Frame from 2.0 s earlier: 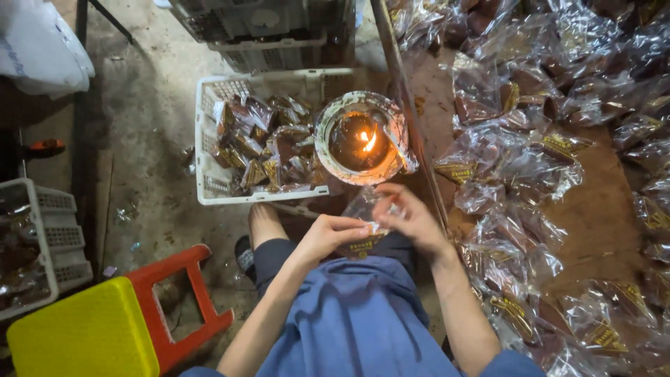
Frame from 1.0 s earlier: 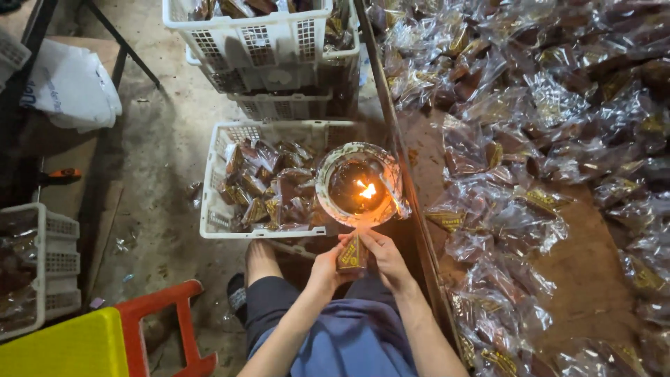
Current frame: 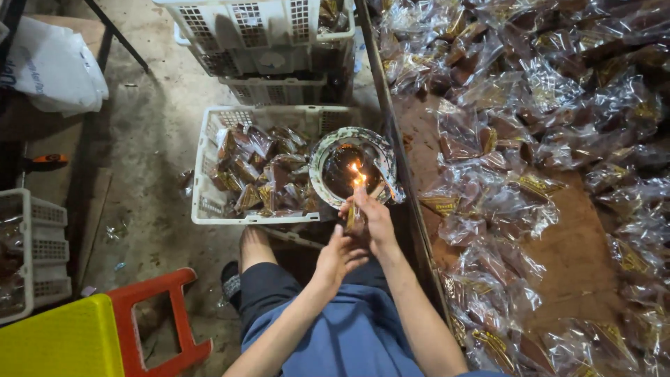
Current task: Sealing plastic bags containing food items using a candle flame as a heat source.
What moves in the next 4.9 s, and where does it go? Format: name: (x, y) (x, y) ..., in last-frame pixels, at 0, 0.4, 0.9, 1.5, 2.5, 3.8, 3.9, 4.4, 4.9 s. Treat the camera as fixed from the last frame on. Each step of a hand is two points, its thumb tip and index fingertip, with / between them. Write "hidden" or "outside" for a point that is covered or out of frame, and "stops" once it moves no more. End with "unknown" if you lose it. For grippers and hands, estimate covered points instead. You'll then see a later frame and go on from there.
triangular brown food packet in clear plastic: (355, 215) (327, 232) hidden hidden hidden hidden hidden hidden hidden
triangular brown food packet in clear plastic: hidden hidden (446, 184) (357, 249) (349, 249) (348, 224) (337, 231) (288, 180) hidden
triangular brown food packet in clear plastic: (441, 203) (441, 203) (441, 203) (441, 203) (441, 203) (441, 203) (441, 203) (441, 203) (355, 231)
left hand: (342, 229)/(356, 236) (317, 218)/(329, 219) (314, 232)/(342, 241) (358, 244)/(355, 242) (353, 245)/(353, 236) (336, 225)/(347, 228) (333, 222)/(343, 225) (293, 222)/(321, 223) (349, 230)/(351, 224)
right hand: (356, 198)/(346, 204) (367, 218)/(369, 203) (436, 190)/(445, 181) (369, 233)/(367, 231) (373, 231)/(367, 234) (348, 197)/(343, 215) (337, 221)/(334, 224) (459, 191)/(493, 174) (382, 218)/(380, 218)

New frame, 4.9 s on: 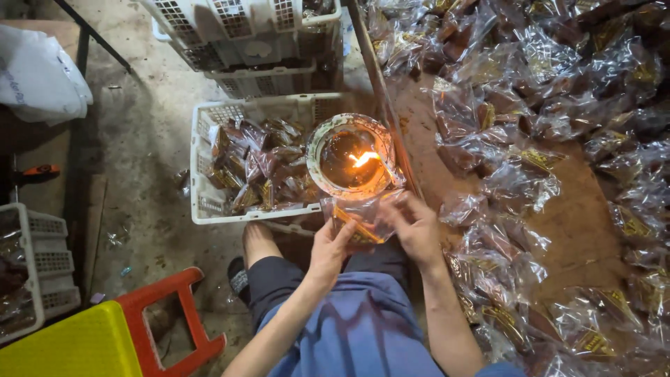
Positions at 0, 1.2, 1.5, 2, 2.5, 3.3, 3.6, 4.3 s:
triangular brown food packet in clear plastic: (361, 221) (360, 250) (354, 226) (356, 203) (350, 228) hidden hidden hidden
triangular brown food packet in clear plastic: (461, 157) (461, 157) (461, 157) (461, 157) (461, 157) (447, 162) (374, 244) (370, 261)
left hand: (354, 220)/(355, 213) (369, 253)/(368, 247) (354, 216)/(350, 209) (341, 209)/(363, 222) (339, 212)/(346, 207) (333, 227)/(346, 226) (370, 241)/(369, 238) (365, 255)/(365, 259)
right hand: (386, 205)/(384, 205) (374, 242)/(364, 232) (373, 212)/(376, 209) (356, 175)/(348, 181) (342, 218)/(350, 191) (417, 168)/(438, 147) (396, 189)/(399, 180) (419, 140)/(424, 141)

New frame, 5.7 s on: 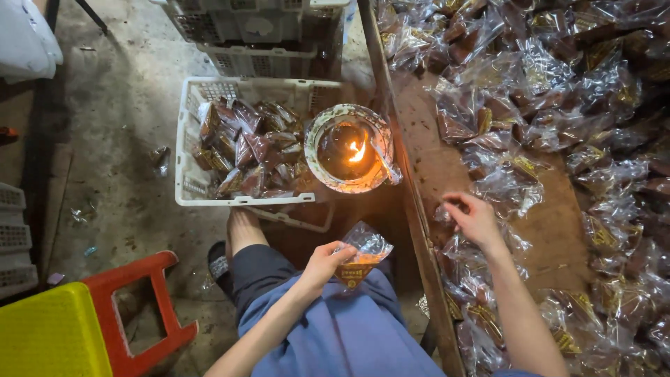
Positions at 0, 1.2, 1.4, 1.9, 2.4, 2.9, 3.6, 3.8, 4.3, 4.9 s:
triangular brown food packet in clear plastic: (359, 258) (382, 252) (405, 281) (376, 288) (357, 254) (352, 225) (357, 191) (340, 201) (286, 190) (248, 181)
triangular brown food packet in clear plastic: (456, 115) (456, 115) (456, 115) (456, 115) (456, 115) (456, 115) (456, 115) (456, 115) (456, 115) (378, 202)
left hand: (357, 252)/(356, 252) (375, 246)/(372, 255) (399, 263)/(393, 277) (384, 281)/(365, 286) (363, 253)/(363, 252) (357, 217)/(352, 209) (344, 205)/(360, 217) (331, 197)/(337, 201) (271, 190)/(294, 184) (367, 203)/(366, 196)

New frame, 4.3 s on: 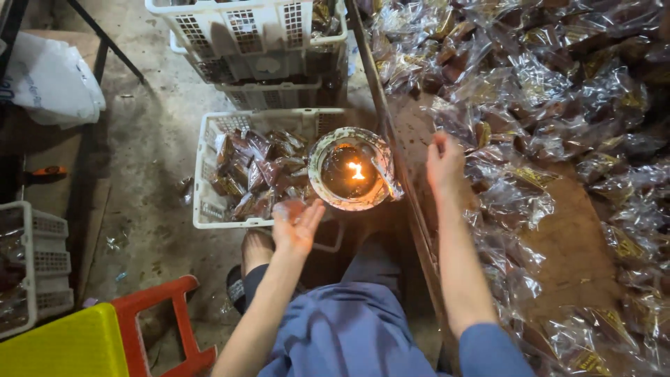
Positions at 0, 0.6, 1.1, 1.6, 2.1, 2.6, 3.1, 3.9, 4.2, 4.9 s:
triangular brown food packet in clear plastic: (290, 209) (254, 202) (254, 202) (254, 202) (254, 202) (254, 202) (254, 202) hidden hidden hidden
triangular brown food packet in clear plastic: (450, 124) (370, 215) (360, 242) (347, 233) (349, 208) (343, 220) hidden hidden hidden hidden
triangular brown food packet in clear plastic: (459, 221) (459, 221) (459, 221) (459, 221) (459, 221) (459, 221) (455, 230) (364, 252) (353, 242) (358, 274)
left hand: (277, 210)/(298, 204) (363, 217)/(363, 210) (363, 249)/(365, 251) (355, 230)/(350, 220) (335, 212)/(354, 224) (332, 212)/(341, 216) (315, 220)/(337, 225) (365, 230)/(366, 246) (361, 236)/(356, 227) (365, 260)/(363, 270)
right hand: (423, 148)/(430, 138) (376, 201)/(376, 194) (379, 206)/(377, 201) (368, 217)/(369, 221) (354, 183)/(347, 186) (355, 204)/(359, 201) (455, 233)/(457, 219) (384, 252)/(378, 254) (371, 230)/(374, 229) (351, 238)/(346, 243)

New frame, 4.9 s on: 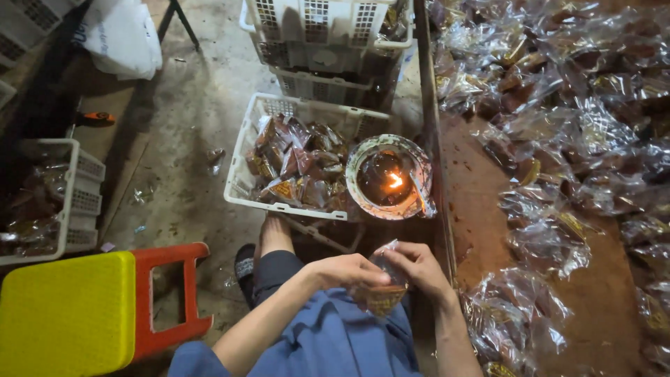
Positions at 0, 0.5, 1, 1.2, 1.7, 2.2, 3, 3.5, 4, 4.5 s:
triangular brown food packet in clear plastic: (383, 285) (377, 267) (375, 234) (372, 226) (378, 217) hidden hidden hidden hidden hidden
triangular brown food packet in clear plastic: hidden hidden hidden hidden hidden hidden (514, 238) (411, 266) (391, 292) (398, 251)
left hand: (389, 272)/(384, 281) (380, 268)/(379, 265) (370, 221)/(369, 220) (369, 217)/(369, 224) (368, 220)/(378, 226) (318, 205)/(343, 215) (354, 239)/(366, 249) (404, 257)/(403, 253) (397, 284)/(391, 290) (394, 253)/(394, 253)
right hand: (383, 248)/(377, 251) (389, 259)/(379, 243) (395, 224)/(388, 208) (391, 218)/(378, 204) (388, 200)/(376, 210) (489, 215)/(493, 208) (512, 247)/(512, 237) (423, 248)/(434, 227) (397, 245)/(393, 258) (421, 238)/(427, 237)

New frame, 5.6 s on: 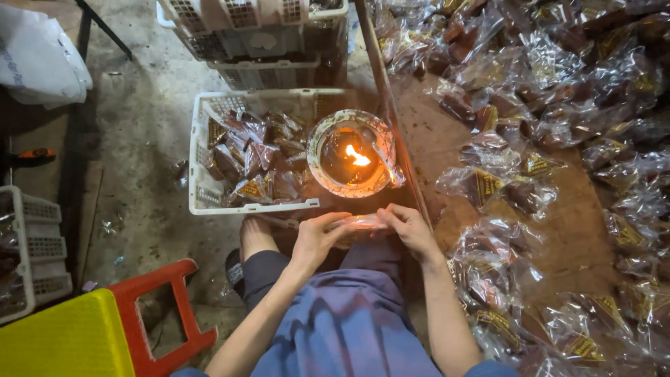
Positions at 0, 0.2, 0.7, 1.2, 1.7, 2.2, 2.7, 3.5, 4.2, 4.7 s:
triangular brown food packet in clear plastic: (359, 227) (351, 232) (353, 204) (344, 228) hidden hidden hidden hidden hidden hidden
triangular brown food packet in clear plastic: (478, 185) (478, 185) (478, 185) (478, 185) (488, 187) (444, 190) (366, 232) (351, 248) (343, 214) (339, 223)
left hand: (353, 228)/(353, 216) (346, 223)/(344, 218) (334, 223)/(356, 237) (333, 213)/(341, 210) (298, 205)/(322, 207) (348, 227)/(359, 224) (357, 238)/(359, 226) (362, 247)/(358, 240) (333, 216)/(350, 225) (330, 210)/(339, 215)
right hand: (380, 213)/(381, 223) (378, 222)/(373, 213) (352, 174)/(348, 188) (336, 225)/(344, 195) (475, 187)/(489, 173) (410, 206)/(435, 190) (372, 214)/(374, 209) (370, 233)/(361, 223) (343, 185)/(344, 194) (334, 214)/(336, 200)

